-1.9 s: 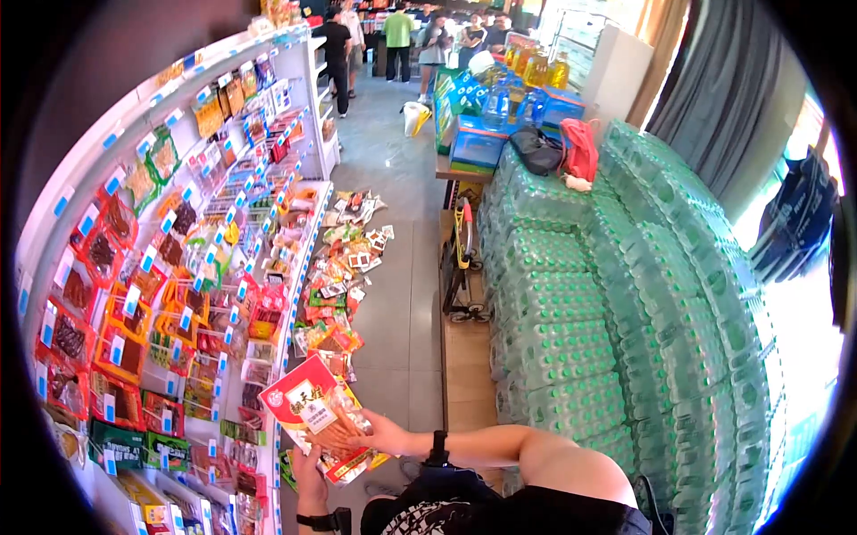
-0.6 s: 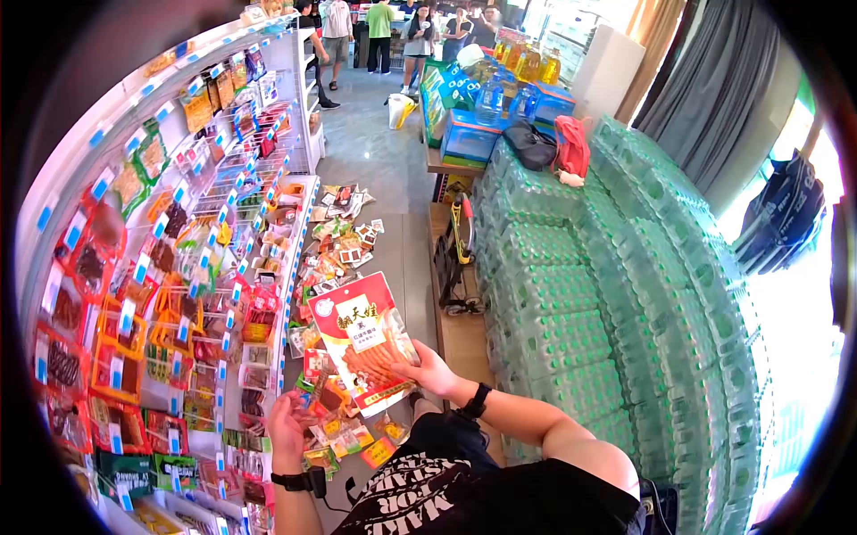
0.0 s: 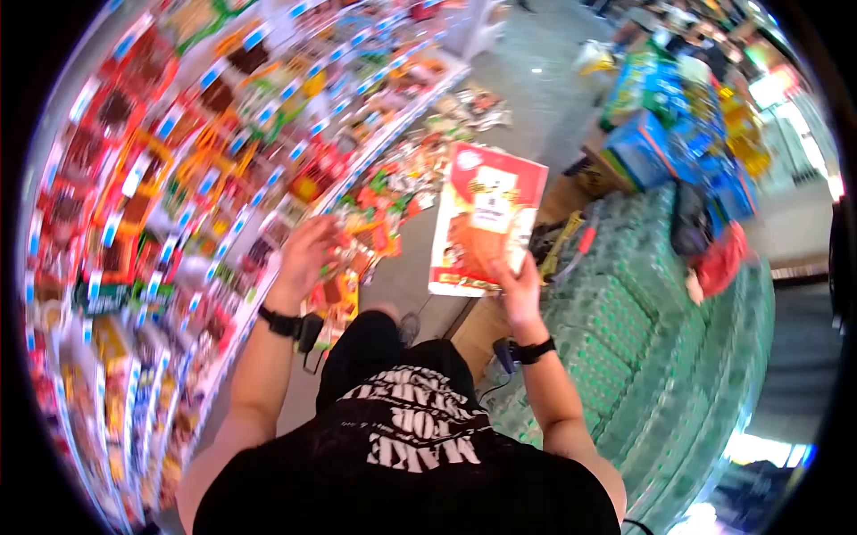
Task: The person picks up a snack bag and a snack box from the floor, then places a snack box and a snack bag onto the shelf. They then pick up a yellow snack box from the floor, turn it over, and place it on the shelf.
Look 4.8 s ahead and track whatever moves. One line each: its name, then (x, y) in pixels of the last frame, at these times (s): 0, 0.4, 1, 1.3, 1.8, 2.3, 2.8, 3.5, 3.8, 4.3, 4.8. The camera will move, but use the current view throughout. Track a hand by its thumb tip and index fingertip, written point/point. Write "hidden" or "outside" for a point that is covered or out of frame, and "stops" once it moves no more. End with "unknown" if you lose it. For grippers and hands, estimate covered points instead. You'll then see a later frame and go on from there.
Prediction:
red and white snack bag: (486, 222) (422, 170) (404, 161) (401, 175) (389, 180) (370, 192) (320, 211) (294, 216) (263, 194) (273, 202) (264, 195)
left hand: (321, 226)/(332, 221) (389, 176)/(395, 173) (397, 155)/(393, 157) (396, 171)/(392, 174) (382, 184)/(384, 187) (367, 205)/(365, 207) (323, 224)/(322, 224) (302, 233)/(301, 231) (302, 255)/(294, 257) (308, 264)/(306, 263) (314, 260)/(318, 258)
right hand: (496, 262)/(505, 243) (442, 195)/(445, 175) (420, 178)/(419, 181) (416, 183)/(414, 187) (402, 183)/(403, 188) (378, 179)/(379, 162) (311, 194)/(311, 192) (281, 199)/(281, 198) (266, 190)/(266, 190) (269, 191)/(268, 188) (266, 181)/(262, 179)

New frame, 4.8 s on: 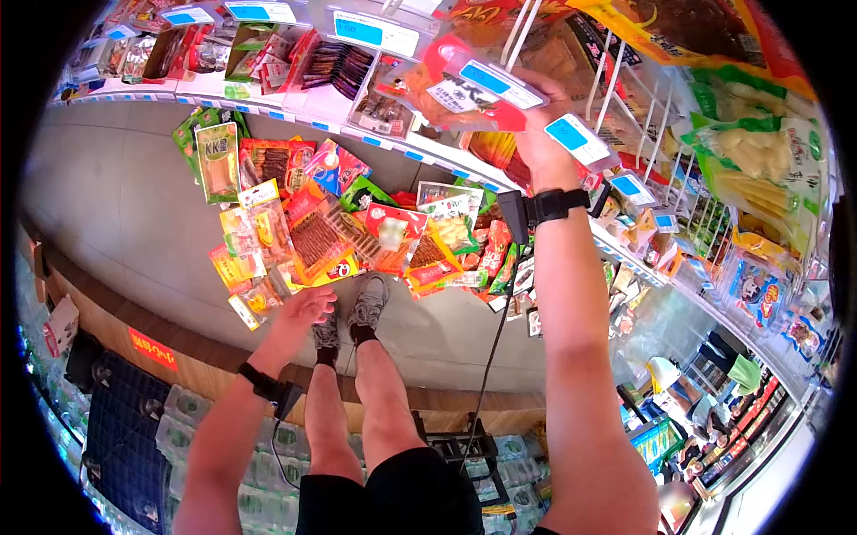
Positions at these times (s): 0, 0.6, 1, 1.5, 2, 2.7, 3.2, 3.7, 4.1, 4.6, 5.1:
red and white snack bag: (455, 88) (454, 66) (476, 41) (497, 53) (499, 22) hidden hidden hidden hidden hidden hidden
yellow and pink spicy strip bag: (319, 234) (319, 234) (319, 234) (319, 234) (319, 234) (319, 234) (314, 230) (213, 307) (174, 356) (194, 409) (238, 424)
left hand: (320, 301)/(329, 292) (311, 289)/(323, 285) (312, 290)/(325, 288) (289, 300)/(304, 297) (275, 298)/(292, 296) (248, 322)/(258, 318) (217, 346)/(225, 342) (174, 360)/(192, 346) (158, 388)/(155, 361) (175, 429)/(175, 399) (213, 446)/(212, 423)
right hand: (504, 92)/(508, 73) (515, 71)/(515, 58) (522, 49)/(523, 39) (510, 61)/(523, 72) (490, 29)/(516, 11) (335, 249)/(347, 251) (333, 253)/(338, 249) (235, 357)/(238, 338) (215, 430)/(215, 401) (213, 443)/(208, 421) (269, 444)/(270, 420)

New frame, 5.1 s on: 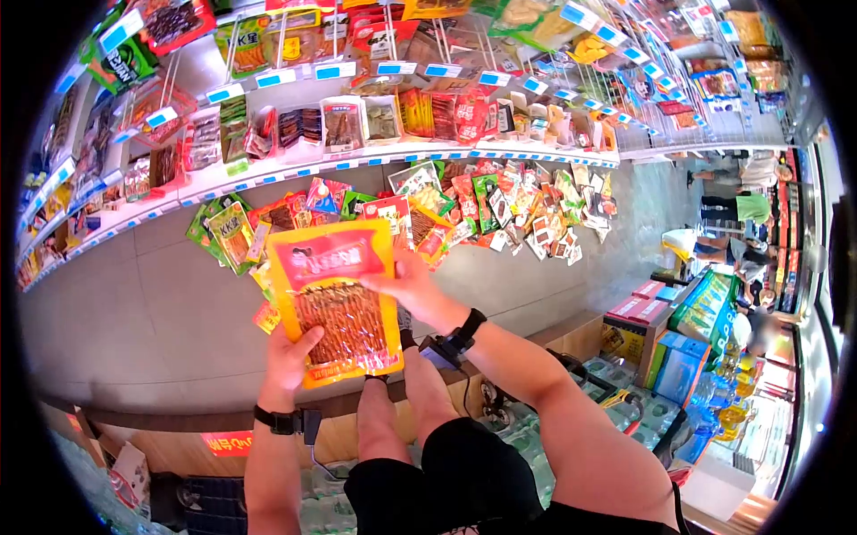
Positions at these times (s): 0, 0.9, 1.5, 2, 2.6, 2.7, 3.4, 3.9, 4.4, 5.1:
yellow and pink spicy strip bag: (337, 302) (470, 286) (562, 275) (631, 378) outside (643, 517) (412, 48) (380, 4) outside outside
left hand: (320, 327)/(316, 306) (451, 307)/(448, 290) (559, 298)/(543, 270) (611, 436)/(582, 391) outside outside/(549, 522) (385, 119)/(387, 117) (349, 86)/(356, 88) (346, 88)/(354, 87) (300, 173)/(293, 160)
right hand: (366, 283)/(361, 263) (496, 238)/(493, 237) (577, 220)/(572, 218) (688, 261)/(673, 257) (797, 421)/(792, 417) (778, 392)/(765, 370) outside outside outside outside

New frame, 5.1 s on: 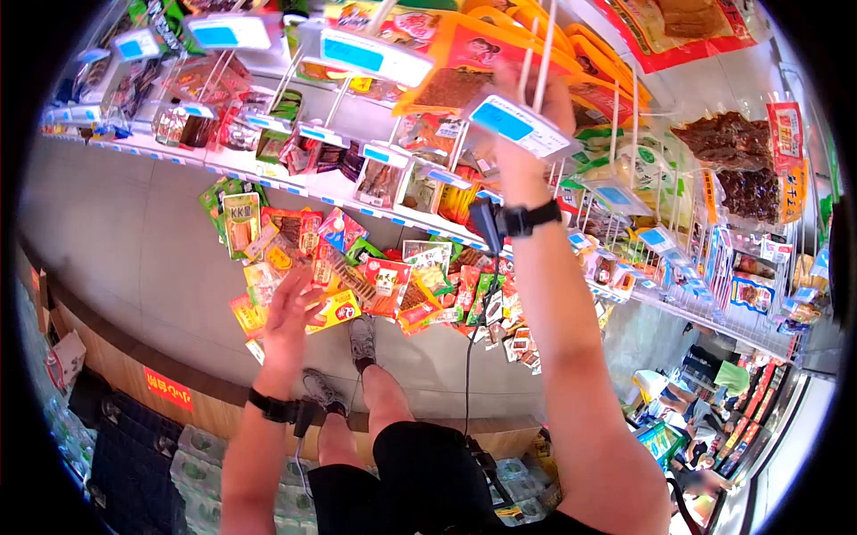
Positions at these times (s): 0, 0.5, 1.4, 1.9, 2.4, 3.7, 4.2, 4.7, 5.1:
yellow and pink spicy strip bag: (466, 74) (444, 139) hidden hidden hidden hidden hidden hidden hidden
yellow Q cake box: (331, 310) (331, 310) (329, 306) (287, 345) (260, 340) (231, 458) outside hidden hidden
yellow Q cake box: hidden hidden (289, 313) (289, 313) (316, 294) (221, 462) hidden hidden hidden
left hand: (299, 299)/(299, 270) (220, 357)/(225, 344) (257, 371)/(261, 363) (281, 346)/(280, 335) (256, 344)/(256, 338) (217, 473)/(217, 450) outside unknown
right hand: (500, 71)/(517, 73) (411, 193)/(418, 203) (325, 307)/(328, 307) (295, 335)/(291, 334) (320, 279)/(332, 292) (246, 443)/(230, 394) outside/(139, 522) unknown

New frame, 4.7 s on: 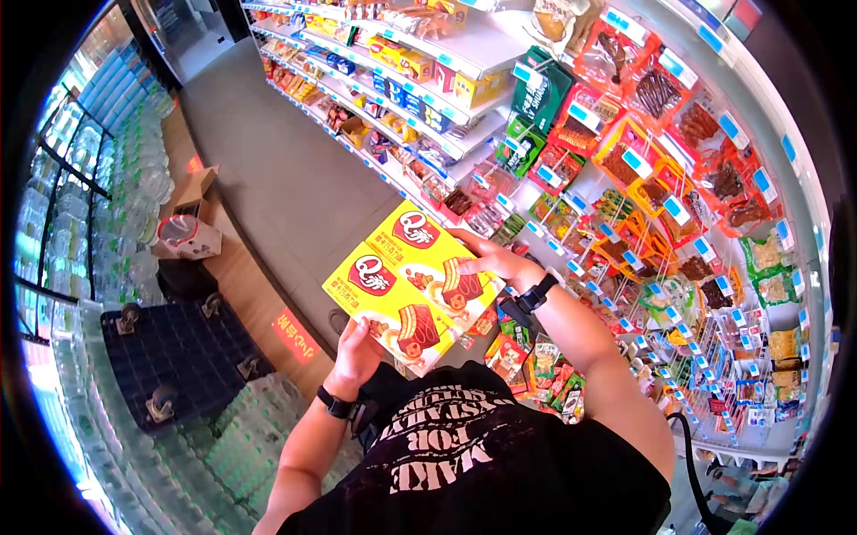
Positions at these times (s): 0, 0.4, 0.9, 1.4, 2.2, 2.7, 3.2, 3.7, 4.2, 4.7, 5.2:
yellow Q cake box: (388, 308) (267, 178) (237, 117) (273, 71) (322, 22) (312, 36) (303, 48) (305, 43) (314, 43) (297, 37) (296, 31)
yellow Q cake box: (435, 263) (312, 139) (269, 86) (256, 42) (301, 22) (302, 22) (279, 44) (285, 26) (289, 34) (273, 32) (272, 29)
clear and orange bag of small buns: hidden (421, 16) (421, 16) (421, 16) (424, 22) (448, 29) (409, 9) stops
orange bag of small buns with tied top: (426, 19) (426, 19) (426, 19) (426, 19) (426, 19) (426, 19) (426, 19) (406, 33) (411, 37) (420, 22) (416, 28)
left hand: (366, 319)/(385, 301) (241, 182)/(266, 175) (218, 118)/(238, 116) (242, 58)/(265, 59) (288, 25)/(310, 30) (288, 26)/(309, 30) (264, 58)/(282, 60) (269, 53)/(280, 52) (277, 54)/(286, 56) (265, 48)/(278, 48) (263, 43)/(277, 42)
right hand: (459, 270)/(442, 237) (332, 137)/(337, 123) (282, 78)/(287, 80) (269, 42)/(273, 42) (433, 17)/(449, 35) (468, 21)/(473, 27) (400, 16)/(415, 18) outside outside outside outside

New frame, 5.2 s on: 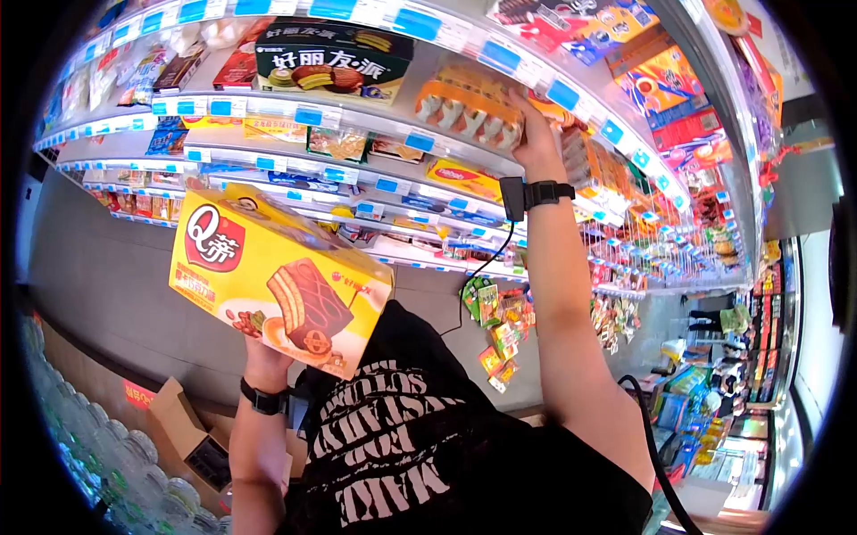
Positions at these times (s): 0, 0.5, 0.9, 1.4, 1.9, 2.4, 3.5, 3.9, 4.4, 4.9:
yellow Q cake box: (297, 221) (315, 224) (302, 220) (316, 219) hidden hidden (308, 238) (309, 235) (313, 232) (327, 237)
yellow Q cake box: (279, 282) (296, 280) (286, 279) (289, 276) (334, 283) (347, 269) (269, 281) (278, 279) (286, 279) (300, 288)
orange bag of small buns with tied top: (471, 110) (527, 138) (542, 165) (515, 252) (411, 266) (422, 238) (464, 87) (460, 68) (469, 41) (467, 31)
left hand: (239, 304)/(275, 277) (249, 299)/(285, 280) (240, 297)/(275, 277) (248, 289)/(284, 270) (299, 282)/(319, 264) (305, 274)/(326, 249) (241, 291)/(274, 273) (255, 293)/(275, 275) (275, 297)/(302, 295) (282, 317)/(291, 303)
right hand: (513, 93)/(505, 88) (548, 148)/(517, 138) (546, 185)/(501, 172) (518, 229)/(464, 220) (444, 221)/(406, 211) (432, 304)/(441, 226) (499, 86)/(502, 77) (492, 68)/(503, 52) (476, 47)/(490, 31) (465, 50)/(482, 33)

